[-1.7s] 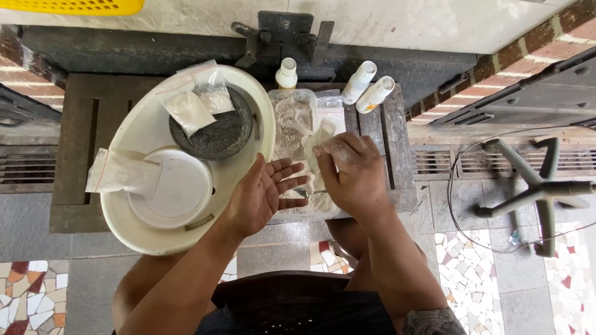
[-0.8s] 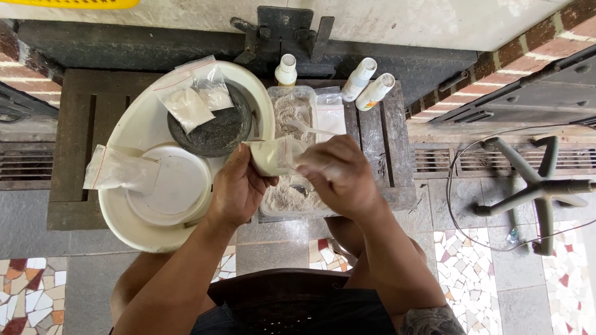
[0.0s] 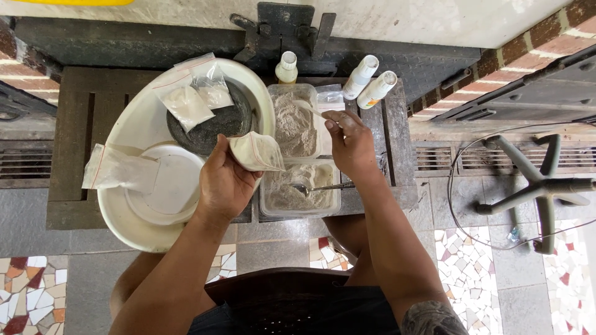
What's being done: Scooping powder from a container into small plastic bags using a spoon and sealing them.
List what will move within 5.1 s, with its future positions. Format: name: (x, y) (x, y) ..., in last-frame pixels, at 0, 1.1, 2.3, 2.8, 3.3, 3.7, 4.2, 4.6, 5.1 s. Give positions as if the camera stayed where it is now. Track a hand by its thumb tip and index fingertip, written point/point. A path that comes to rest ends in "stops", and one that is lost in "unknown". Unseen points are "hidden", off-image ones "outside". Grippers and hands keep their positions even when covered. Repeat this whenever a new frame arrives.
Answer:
small clear zip bag of powder: (256, 153) (254, 153) (256, 153) (258, 144) stops
white plastic spoon: (319, 115) (312, 114) (319, 122) (339, 113) (337, 124) (322, 129) (322, 134) (316, 125) (327, 120)
right hand: (330, 120)/(324, 115) (315, 122)/(316, 118) (336, 121)/(327, 123) (366, 109)/(351, 113) (381, 117)/(363, 122) (365, 125)/(346, 133) (365, 141)/(348, 141) (337, 121)/(328, 124) (349, 118)/(338, 119)

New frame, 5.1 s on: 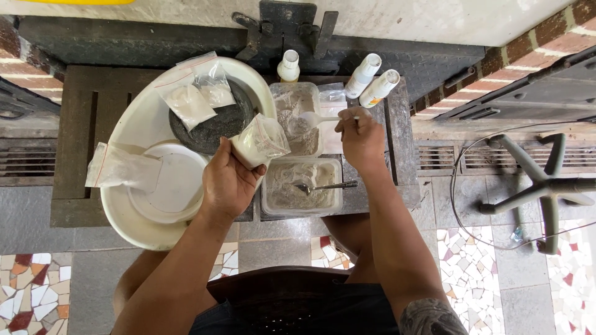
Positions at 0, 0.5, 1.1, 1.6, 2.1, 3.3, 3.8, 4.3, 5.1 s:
small clear zip bag of powder: (260, 141) (262, 140) (264, 142) (252, 146) (250, 153) (252, 153) (256, 148) (261, 141) (263, 143)
white plastic spoon: (330, 119) (348, 113) (314, 136) (338, 112) (310, 126) (321, 121) (335, 115) (338, 126) (298, 150)
right hand: (352, 117)/(340, 118) (388, 107)/(372, 112) (350, 140)/(335, 146) (376, 115)/(362, 112) (328, 124)/(320, 127) (340, 121)/(330, 124) (364, 110)/(349, 115) (386, 115)/(367, 124) (320, 163)/(313, 166)

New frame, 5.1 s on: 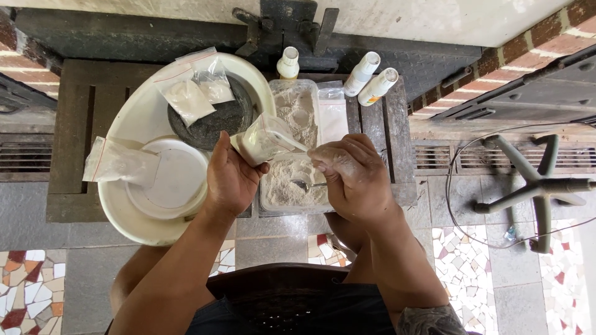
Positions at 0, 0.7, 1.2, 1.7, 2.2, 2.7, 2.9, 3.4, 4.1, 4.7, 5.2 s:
small clear zip bag of powder: (262, 140) (262, 139) (250, 132) (253, 134) stops
white plastic spoon: (298, 145) (308, 141) (338, 114) (310, 121) (317, 119) (317, 122) (315, 126) (319, 121) stops
left hand: (222, 132)/(254, 133) (221, 132)/(255, 133) (209, 126)/(244, 126) (210, 127)/(246, 128) (210, 128)/(246, 127) (212, 127)/(248, 128) stops
right hand: (319, 159)/(313, 161) (338, 150)/(327, 150) (376, 116)/(362, 112) (318, 126)/(314, 124) (327, 122)/(325, 123) (324, 123)/(323, 124) (321, 128)/(322, 130) (328, 123)/(328, 125) stops

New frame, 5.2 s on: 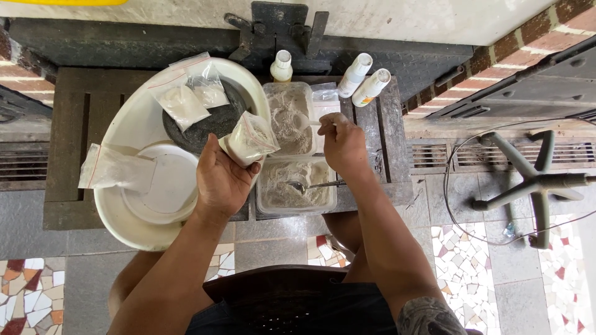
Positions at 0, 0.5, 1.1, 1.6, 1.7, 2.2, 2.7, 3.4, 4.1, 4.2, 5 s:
white plastic spoon: (315, 123) (325, 117) (333, 127) (318, 135) (308, 144) (328, 129) (320, 116) (318, 118) (313, 121) (318, 119) (327, 125)
right hand: (326, 124)/(320, 125) (344, 117)/(335, 119) (381, 116)/(362, 127) (354, 131)/(341, 139) (341, 148)/(328, 160) (371, 137)/(356, 141) (338, 118)/(330, 118) (333, 121)/(325, 122) (329, 124)/(321, 124) (334, 118)/(326, 120) (375, 116)/(355, 126)

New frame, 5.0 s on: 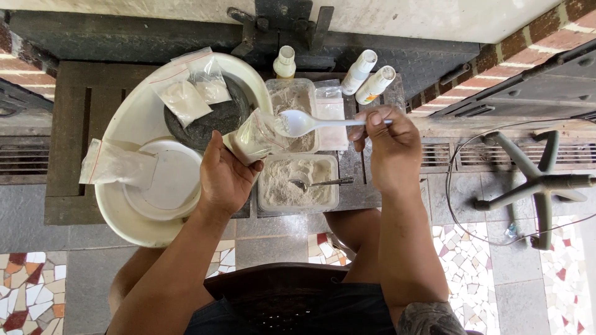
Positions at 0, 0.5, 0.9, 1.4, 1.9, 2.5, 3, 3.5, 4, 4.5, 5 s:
white plastic spoon: (331, 123) (295, 149) (331, 113) (315, 123) (314, 115) (312, 116) (313, 111) (314, 122) (314, 119) (317, 116) (318, 114)
left hand: (213, 130)/(248, 130) (214, 132)/(249, 131) (215, 131)/(249, 132) (224, 134)/(251, 133) (224, 134)/(250, 133) (211, 129)/(237, 126) (213, 130)/(240, 127) stops
right hand: (379, 114)/(358, 124) (318, 160)/(306, 167) (362, 124)/(347, 122) (324, 130)/(322, 122) (325, 118)/(321, 114) (319, 119)/(316, 119) (318, 118)/(317, 119) (318, 123)/(317, 126) (323, 121)/(320, 123) (330, 118)/(325, 118) (332, 116)/(327, 115)

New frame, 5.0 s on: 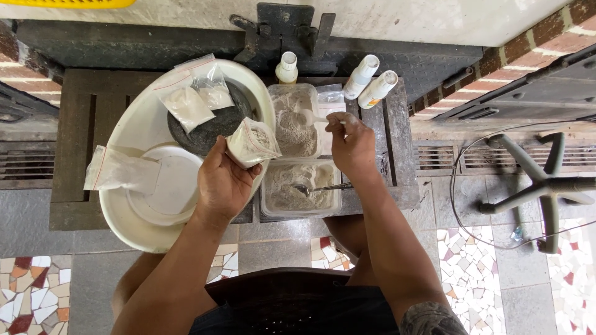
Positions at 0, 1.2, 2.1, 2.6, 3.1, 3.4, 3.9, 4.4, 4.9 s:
white plastic spoon: (320, 119) (334, 131) (330, 126) (304, 128) (303, 133) (301, 141) (314, 124) (320, 114) (320, 119)
left hand: (219, 137)/(244, 135) (216, 136)/(246, 139) (213, 134)/(246, 135) (202, 132)/(237, 131) stops
right hand: (334, 121)/(329, 120) (386, 122)/(364, 130) (372, 141)/(355, 139) (320, 130)/(314, 130) (313, 134)/(312, 135) (311, 141)/(305, 143) (327, 129)/(324, 130) (332, 123)/(329, 121) (331, 124)/(325, 122)

